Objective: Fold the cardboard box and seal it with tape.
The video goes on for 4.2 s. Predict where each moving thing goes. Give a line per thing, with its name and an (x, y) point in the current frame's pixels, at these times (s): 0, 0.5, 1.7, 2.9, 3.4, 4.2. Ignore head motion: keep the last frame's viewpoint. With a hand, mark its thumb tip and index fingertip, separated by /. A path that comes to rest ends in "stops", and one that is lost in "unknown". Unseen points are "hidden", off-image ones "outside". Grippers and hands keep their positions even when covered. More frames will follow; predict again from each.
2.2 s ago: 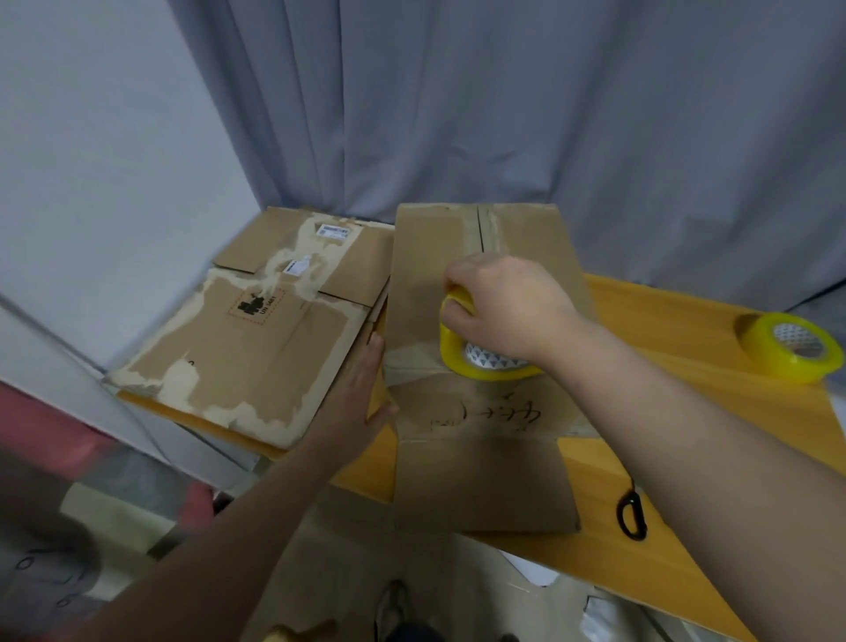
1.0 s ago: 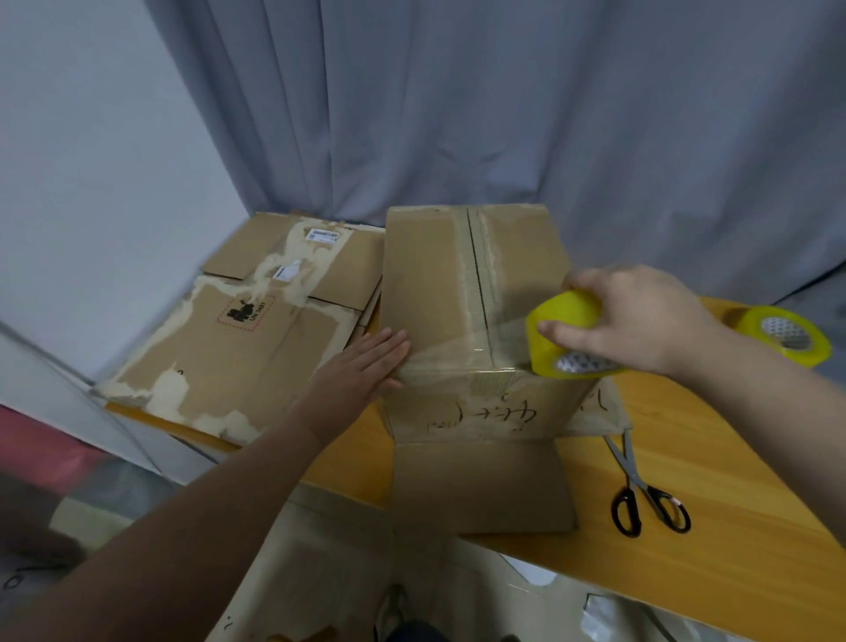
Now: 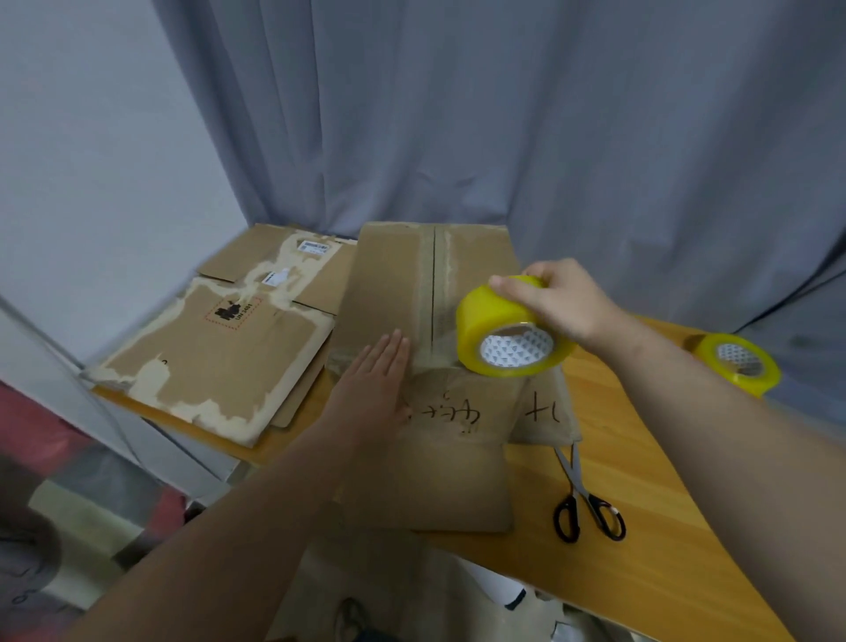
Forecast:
cardboard box: (430, 357) (434, 358) (437, 349) (424, 324) (381, 301) (404, 308)
yellow tape roll: (513, 328) (540, 340) (586, 399) (560, 424) (454, 417) (469, 413)
left hand: (416, 394)/(406, 327) (445, 405)/(428, 336) (491, 398)/(479, 335) (344, 305)/(343, 319) (287, 295)/(284, 298) (459, 385)/(418, 379)
right hand: (487, 279)/(520, 305) (497, 296)/(529, 306) (515, 356)/(559, 372) (511, 369)/(519, 364) (424, 353)/(443, 388) (435, 356)/(410, 345)

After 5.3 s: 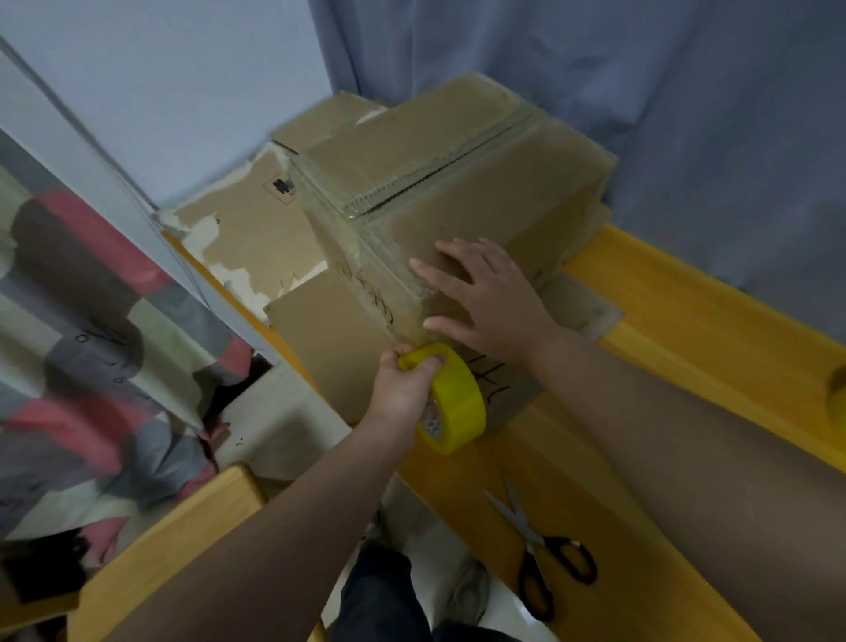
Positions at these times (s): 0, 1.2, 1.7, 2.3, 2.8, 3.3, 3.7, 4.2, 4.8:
yellow tape roll: (443, 397) (448, 399) (454, 399) (455, 402) (455, 418) (458, 410) (453, 410) (457, 425) (547, 457)
black-handled scissors: (537, 543) (537, 543) (559, 499) (544, 368) (512, 337) (497, 351) (486, 343) (532, 382) (636, 491)
left hand: (440, 349)/(418, 349) (454, 379)/(415, 349) (453, 372)/(426, 351) (435, 350)/(438, 358) (441, 365)/(433, 370) (440, 370)/(445, 373) (441, 361)/(444, 367) (457, 381)/(459, 383) (566, 434)/(566, 426)
right hand: (426, 316)/(419, 258) (521, 476)/(533, 446) (577, 523)/(575, 486) (537, 412)/(537, 356) (515, 365)/(503, 329) (501, 381)/(482, 341) (493, 370)/(477, 342) (520, 413)/(528, 380) (572, 420)/(582, 363)

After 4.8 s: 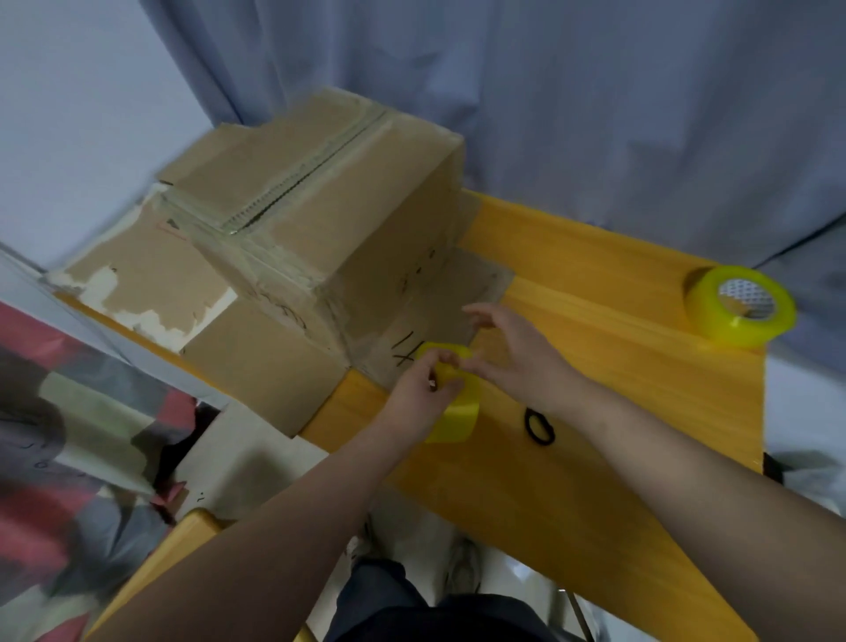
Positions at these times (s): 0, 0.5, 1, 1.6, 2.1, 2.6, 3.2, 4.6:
cardboard box: (324, 238) (324, 238) (324, 238) (301, 219) (295, 214) (298, 225) (274, 227) (316, 260)
yellow tape roll: (447, 393) (448, 381) (460, 366) (512, 395) (506, 400) stops
left hand: (463, 372)/(462, 366) (465, 357)/(460, 345) (476, 353)/(474, 336) (352, 293)/(371, 286) (292, 314)/(325, 273) (287, 308)/(319, 267) (288, 300)/(315, 248) (251, 262)/(264, 236)
right hand: (459, 356)/(459, 307) (462, 339)/(446, 335) (479, 349)/(502, 313) (499, 422)/(485, 349) (296, 326)/(354, 299) (316, 332)/(349, 308) (321, 313)/(338, 270) (345, 283)/(360, 257)

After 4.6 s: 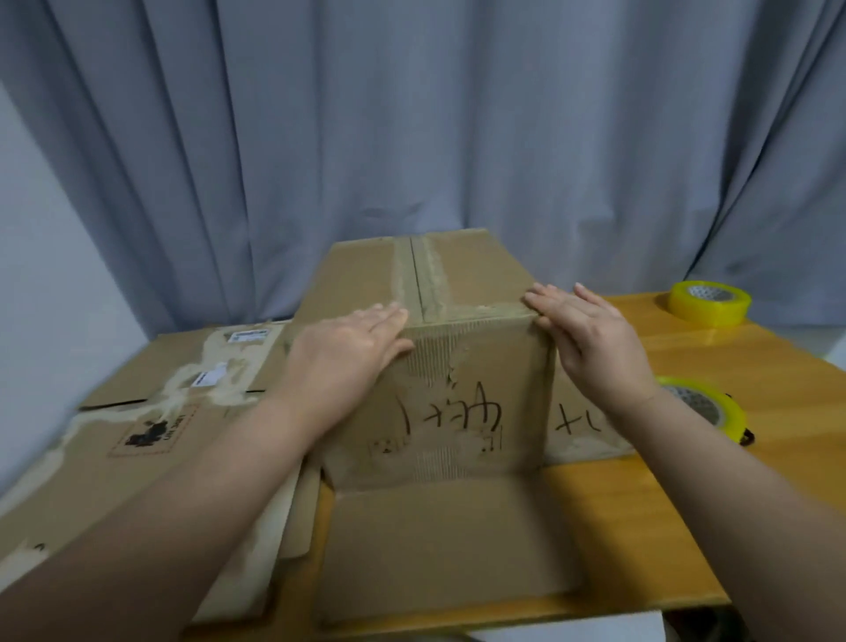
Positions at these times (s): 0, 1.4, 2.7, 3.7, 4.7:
cardboard box: (430, 357) (427, 363) (422, 364) (289, 378) (404, 362)
left hand: (407, 348)/(394, 328) (350, 333)/(324, 307) (282, 360)/(282, 319) (412, 370)/(422, 296) (343, 388)/(345, 321)
right hand: (542, 313)/(527, 296) (397, 351)/(412, 297) (546, 310)/(533, 290) (440, 259)/(413, 272) (423, 302)/(473, 266)

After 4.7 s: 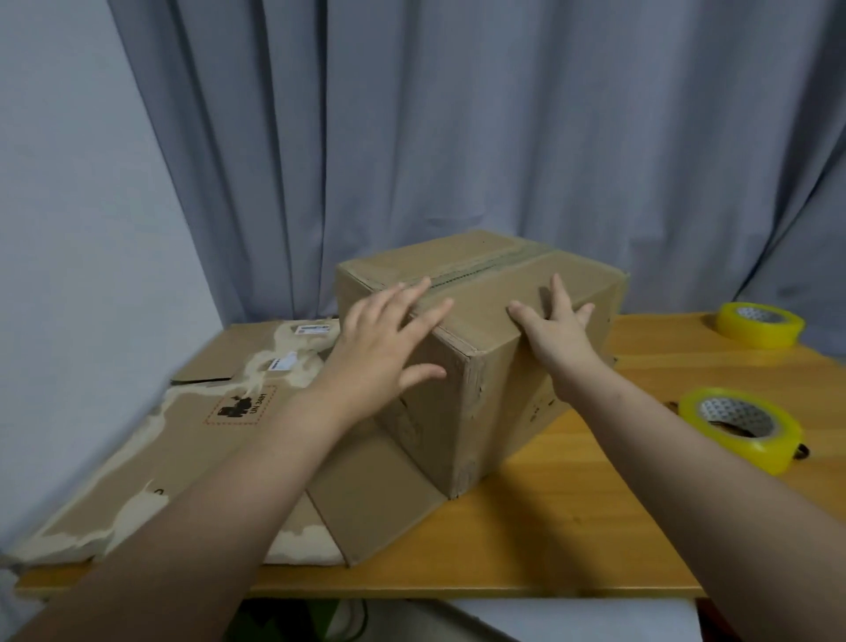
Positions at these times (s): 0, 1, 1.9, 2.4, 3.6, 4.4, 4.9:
cardboard box: (476, 355) (545, 351) (556, 362) stops
yellow tape roll: (739, 428) (743, 391) (641, 239) (583, 136) (544, 280) (544, 277) (559, 262)
left hand: (443, 366)/(442, 311) (701, 332)/(668, 292) (593, 179)/(576, 194) (496, 182)/(496, 182) (400, 316)/(406, 327) (448, 361)/(446, 361) (457, 359)/(454, 331)
right hand: (507, 299)/(549, 271) (740, 395)/(751, 371) (631, 189)/(639, 206) (706, 158)/(674, 150) (477, 255)/(514, 227) (497, 218)/(520, 222) (542, 213)/(559, 188)

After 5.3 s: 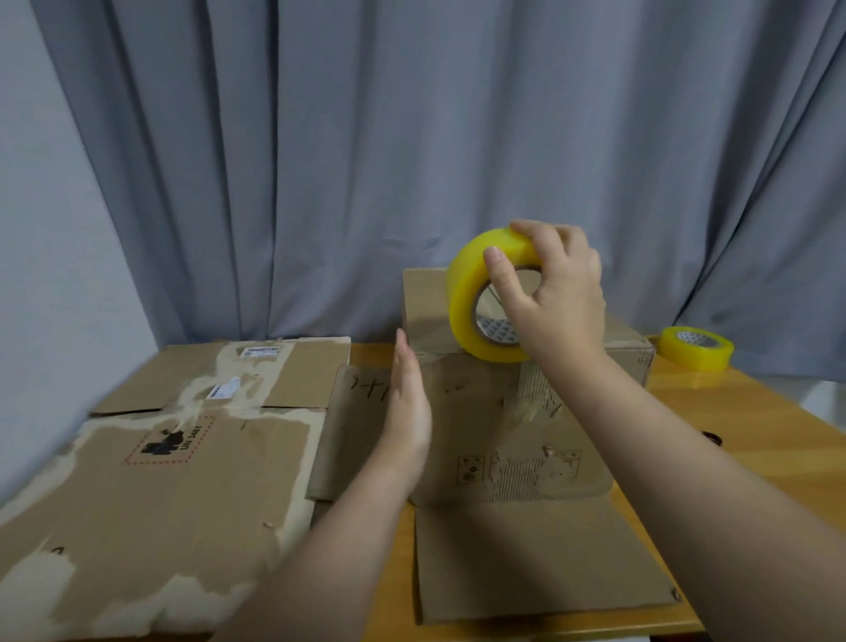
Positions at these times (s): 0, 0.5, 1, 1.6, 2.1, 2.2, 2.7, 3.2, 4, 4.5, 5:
cardboard box: (513, 390) (514, 391) (512, 391) (519, 382) (519, 392) (517, 391) (511, 377) (512, 379) (511, 379) (505, 377) (534, 381)
yellow tape roll: (505, 297) (504, 293) (514, 294) (622, 299) (594, 310) (594, 310) (699, 309) (697, 296) (725, 360) (723, 367) (738, 388)
left hand: (402, 336)/(402, 319) (429, 409)/(426, 334) (439, 374)/(430, 326) (446, 367)/(438, 331) (538, 374)/(517, 308) (528, 383)/(511, 323) (521, 382)/(495, 338) (581, 358)/(554, 309) (571, 373)/(551, 322) (613, 385)/(612, 324) (483, 372)/(415, 314)
right hand: (495, 246)/(510, 223) (495, 246)/(511, 223) (525, 215)/(527, 247) (579, 245)/(612, 243) (525, 268)/(554, 243) (534, 247)/(559, 248) (620, 256)/(663, 273) (654, 251)/(661, 228) (700, 300)/(695, 302) (708, 303)/(710, 316) (739, 322)/(743, 347)

